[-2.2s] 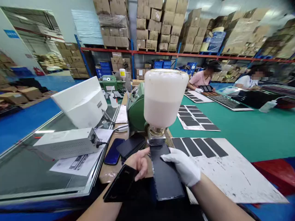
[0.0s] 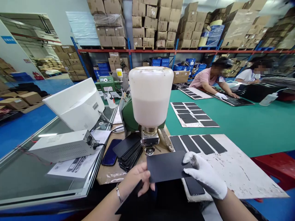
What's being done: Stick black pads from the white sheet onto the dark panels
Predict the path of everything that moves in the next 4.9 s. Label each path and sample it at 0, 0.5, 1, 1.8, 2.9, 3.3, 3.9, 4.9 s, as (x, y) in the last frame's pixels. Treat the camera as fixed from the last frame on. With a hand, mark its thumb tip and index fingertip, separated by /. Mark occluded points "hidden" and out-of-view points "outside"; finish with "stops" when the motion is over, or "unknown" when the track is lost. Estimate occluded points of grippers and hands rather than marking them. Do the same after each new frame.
dark rectangular panel: (168, 166) (159, 154) (117, 168) (137, 177) (163, 154) (108, 170) (162, 176) (202, 164)
dark rectangular panel: (131, 201) (133, 187) (107, 210) (117, 188) (138, 182) (133, 184) (126, 186) (125, 199)
left hand: (150, 170)/(157, 169) (150, 156)/(150, 159) (114, 176)/(115, 180) (136, 156)/(138, 152) (151, 149)/(152, 157) unknown
right hand: (182, 169)/(185, 164) (176, 152)/(179, 161) (135, 164)/(130, 161) unknown

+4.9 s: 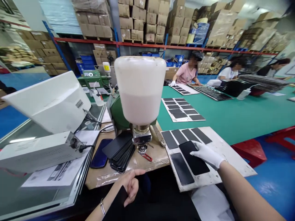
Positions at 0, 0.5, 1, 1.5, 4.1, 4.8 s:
dark rectangular panel: (194, 158) (199, 166) stops
dark rectangular panel: (118, 204) (139, 181) (156, 163) (154, 153) (114, 164) (158, 176)
left hand: (134, 170)/(145, 172) (147, 172)/(156, 178) (136, 163)/(154, 170) (142, 160)/(145, 160) unknown
right hand: (189, 152)/(187, 143) (168, 168)/(165, 153) unknown

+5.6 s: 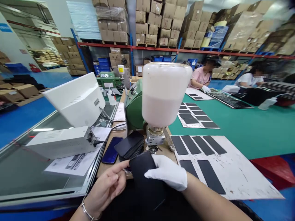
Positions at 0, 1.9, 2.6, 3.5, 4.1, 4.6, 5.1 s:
dark rectangular panel: (147, 181) (123, 185) (126, 189) (123, 188) (145, 188) (199, 172) (239, 170)
metal tweezers with swab tip: hidden hidden (149, 169) (152, 175) (165, 151) stops
left hand: (119, 171)/(132, 162) (124, 169)/(125, 163) (131, 173)/(129, 173) (125, 171)/(124, 166) (137, 172)/(135, 167) (173, 173)/(169, 164) (166, 174)/(162, 166)

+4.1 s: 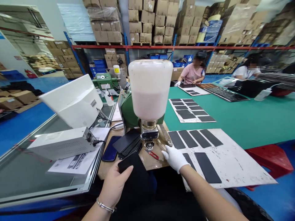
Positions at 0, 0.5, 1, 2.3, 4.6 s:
dark rectangular panel: (135, 175) (183, 159) (228, 158) (217, 162) (217, 162)
dark rectangular panel: hidden hidden hidden (126, 154) (145, 165)
left hand: (133, 166)/(132, 162) (167, 165)/(164, 157) (161, 167)/(158, 160) (124, 166)/(122, 158) unknown
right hand: (164, 151)/(164, 148) (176, 166)/(172, 148) (219, 150)/(224, 146) (148, 174)/(146, 165) (165, 152)/(160, 159)

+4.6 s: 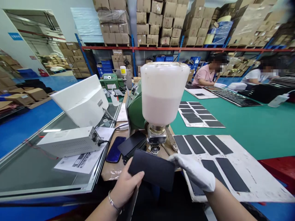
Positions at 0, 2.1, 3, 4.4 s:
dark rectangular panel: (152, 170) (119, 162) (174, 169) hidden
right hand: (173, 159)/(166, 165) (136, 158)/(132, 156) (170, 158)/(165, 153) unknown

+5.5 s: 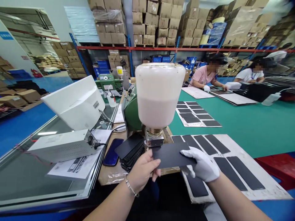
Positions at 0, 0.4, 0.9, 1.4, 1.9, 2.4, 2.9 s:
dark rectangular panel: (172, 155) (124, 166) (170, 177) (136, 183) (162, 178) (162, 156) (124, 172)
left hand: (161, 159)/(162, 155) (114, 171)/(113, 169) (166, 159)/(169, 158) (131, 159)/(134, 152) (155, 195)/(158, 191) (148, 152)/(149, 159) unknown
right hand: (181, 151)/(192, 172) (136, 160)/(135, 172) (178, 159)/(169, 154) (136, 160)/(128, 156) (166, 163)/(169, 161) (175, 152)/(170, 153) (141, 165)/(138, 163)

